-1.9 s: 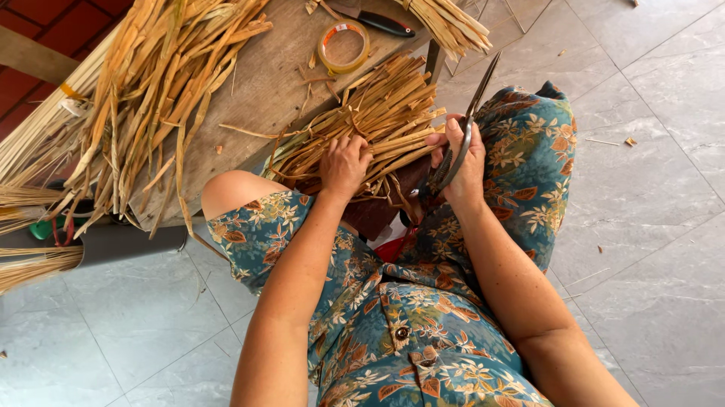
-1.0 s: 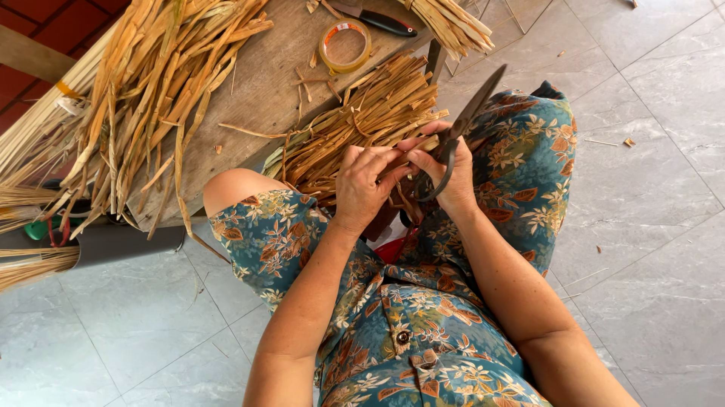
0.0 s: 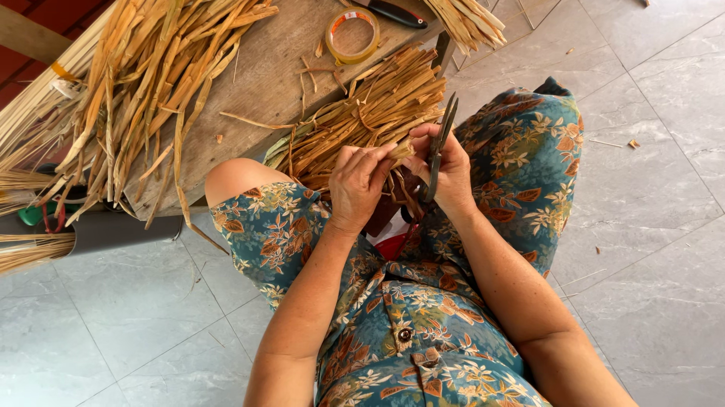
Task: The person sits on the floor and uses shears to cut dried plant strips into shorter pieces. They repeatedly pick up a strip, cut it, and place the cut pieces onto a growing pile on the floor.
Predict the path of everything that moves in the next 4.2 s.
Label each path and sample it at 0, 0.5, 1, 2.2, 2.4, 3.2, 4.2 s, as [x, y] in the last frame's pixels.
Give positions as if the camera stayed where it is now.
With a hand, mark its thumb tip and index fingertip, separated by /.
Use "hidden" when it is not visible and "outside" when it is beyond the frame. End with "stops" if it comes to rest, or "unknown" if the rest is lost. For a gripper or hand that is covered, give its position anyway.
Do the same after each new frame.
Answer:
large metal shears: [439, 145] [395, 149] [391, 155] [581, 98] [562, 105] [432, 125] [492, 103]
dried plant strip: [394, 161] [370, 162] [379, 166] [467, 157] [455, 148] [333, 152] [305, 144]
left hand: [394, 161]/[390, 144] [368, 147]/[368, 137] [374, 147]/[377, 149] [348, 148]/[359, 136] [294, 142]/[314, 120] [338, 153]/[342, 139] [301, 125]/[325, 121]
right hand: [404, 159]/[415, 133] [380, 186]/[398, 138] [373, 189]/[392, 144] [546, 117]/[548, 93] [540, 111]/[545, 90] [415, 148]/[430, 118] [470, 110]/[470, 102]

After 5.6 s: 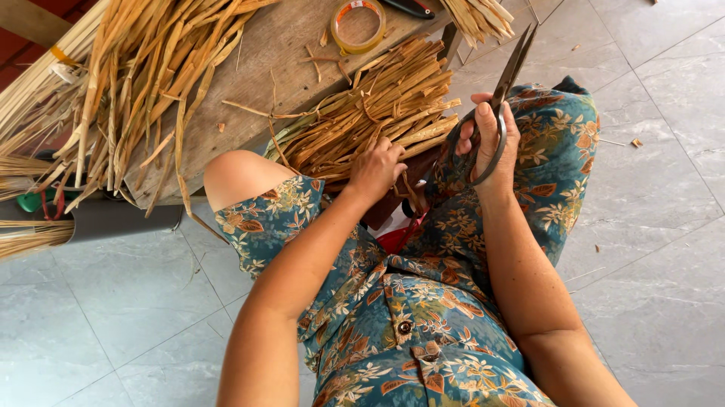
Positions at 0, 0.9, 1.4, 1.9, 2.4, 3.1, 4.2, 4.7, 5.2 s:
large metal shears: [496, 104] [490, 99] [447, 116] [404, 140] [396, 148] [397, 152] [500, 102] [559, 91] [446, 121]
dried plant strip: [406, 153] [419, 151] [403, 184] [382, 160] [383, 160] [384, 158] [431, 153] [432, 170] [366, 158]
left hand: [404, 166]/[398, 154] [417, 164]/[418, 154] [412, 165]/[413, 157] [374, 136]/[381, 138] [376, 136]/[381, 141] [379, 135]/[382, 144] [409, 169]/[422, 185] [346, 146]/[347, 120] [249, 126]/[254, 99]
right hand: [482, 103]/[477, 99] [445, 125]/[462, 95] [414, 146]/[425, 114] [386, 173]/[404, 129] [378, 179]/[397, 139] [383, 176]/[391, 148] [468, 115]/[476, 102] [521, 101]/[528, 82] [435, 143]/[443, 122]

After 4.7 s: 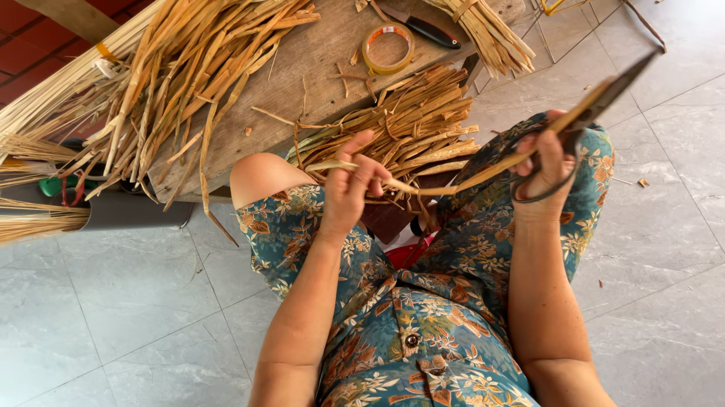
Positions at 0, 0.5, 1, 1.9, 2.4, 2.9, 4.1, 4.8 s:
large metal shears: [575, 127] [463, 145] [446, 155] [436, 160] [405, 176] [400, 168] [458, 151] [492, 140]
dried plant strip: [447, 190] [384, 173] [335, 176] [371, 220] [332, 171] [351, 163] hidden hidden
left hand: [367, 160]/[370, 136] [280, 132]/[286, 108] [315, 132]/[334, 110] [386, 174]/[385, 164] [291, 138]/[324, 125] [380, 173]/[387, 168] [359, 87]/[361, 47] [367, 114]/[373, 113]
right hand: [539, 132]/[546, 116] [449, 165]/[459, 146] [444, 175]/[455, 149] [419, 178]/[428, 154] [398, 199]/[400, 162] [410, 193]/[410, 164] [442, 161]/[449, 159] [475, 149]/[478, 143]

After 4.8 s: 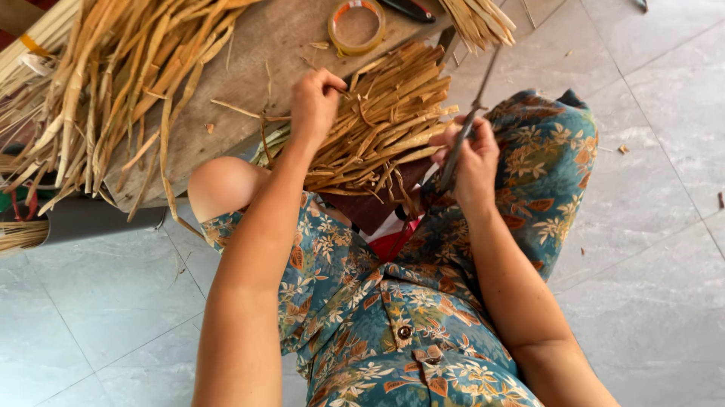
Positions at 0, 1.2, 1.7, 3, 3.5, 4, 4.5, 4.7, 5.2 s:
large metal shears: [471, 116] [484, 114] [411, 147] [402, 152] [396, 147] [388, 155] [391, 159] [391, 158] [457, 125]
dried plant strip: hidden [415, 162] [392, 190] [388, 176] [384, 167] [378, 171] [378, 175] [380, 176] [414, 172]
left hand: [339, 95]/[346, 94] [400, 175]/[404, 174] [406, 153]/[395, 146] [372, 147]/[377, 135] [363, 138]/[365, 133] [363, 138]/[360, 137] [366, 136]/[361, 135] [371, 140]/[367, 140] [395, 175]/[400, 184]
right hand: [454, 127]/[457, 120] [444, 135]/[460, 115] [399, 161]/[412, 136] [384, 178]/[393, 145] [380, 180]/[396, 143] [374, 183]/[390, 148] [376, 184]/[387, 161] [379, 182]/[387, 164] [434, 133]/[446, 123]

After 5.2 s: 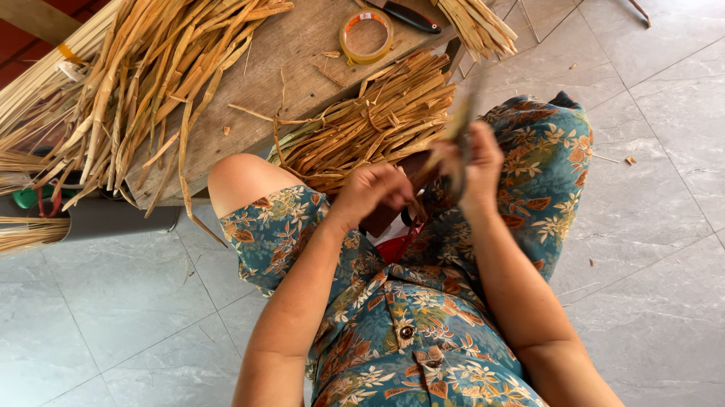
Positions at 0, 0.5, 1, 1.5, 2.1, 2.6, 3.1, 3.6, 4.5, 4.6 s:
large metal shears: [463, 133] [616, 111] [457, 116] [431, 142] [426, 147] [375, 171] [442, 150] [464, 132] [481, 130] [480, 129]
dried plant strip: [421, 179] [471, 156] [319, 157] [348, 202] [349, 204] [242, 159] [255, 117] hidden hidden hidden
dried plant strip: hidden hidden hidden hidden hidden hidden hidden hidden [394, 121] [396, 137]
left hand: [402, 181]/[407, 190] [329, 154]/[345, 136] [265, 137]/[272, 112] [360, 162]/[362, 156] [349, 156]/[364, 152] [181, 153]/[197, 121] [245, 109]/[274, 112] [204, 48]/[187, 36] [378, 141]/[375, 140] [380, 151]/[379, 150]
right hand: [441, 142]/[453, 132] [582, 122]/[584, 105] [447, 141]/[456, 125] [413, 167]/[426, 131] [405, 170]/[410, 150] [381, 199]/[383, 170] [426, 147]/[436, 135] [442, 140]/[449, 137] [457, 132]/[464, 129] [454, 135]/[466, 126]

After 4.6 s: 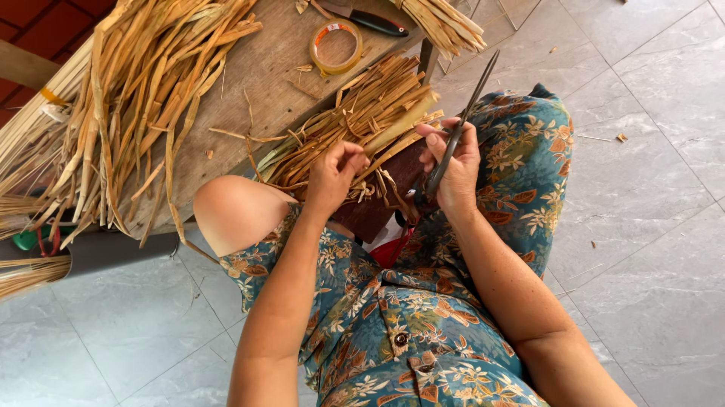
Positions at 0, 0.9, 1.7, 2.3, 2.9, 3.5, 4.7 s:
large metal shears: [460, 125] [419, 143] [382, 158] [387, 165] [394, 165] [499, 114] [414, 143]
dried plant strip: [379, 142] [383, 188] [376, 189] [380, 193] [384, 197] [407, 178] [309, 187]
left hand: [366, 158]/[365, 157] [385, 162]/[384, 154] [359, 145]/[361, 147] [365, 145]/[365, 148] [375, 150]/[374, 155] [408, 190]/[415, 204] [295, 144]/[302, 133]
right hand: [435, 135]/[445, 124] [391, 161]/[399, 140] [366, 190]/[385, 149] [369, 186]/[380, 164] [374, 181]/[385, 170] [466, 125]/[479, 112] [412, 164]/[426, 138]

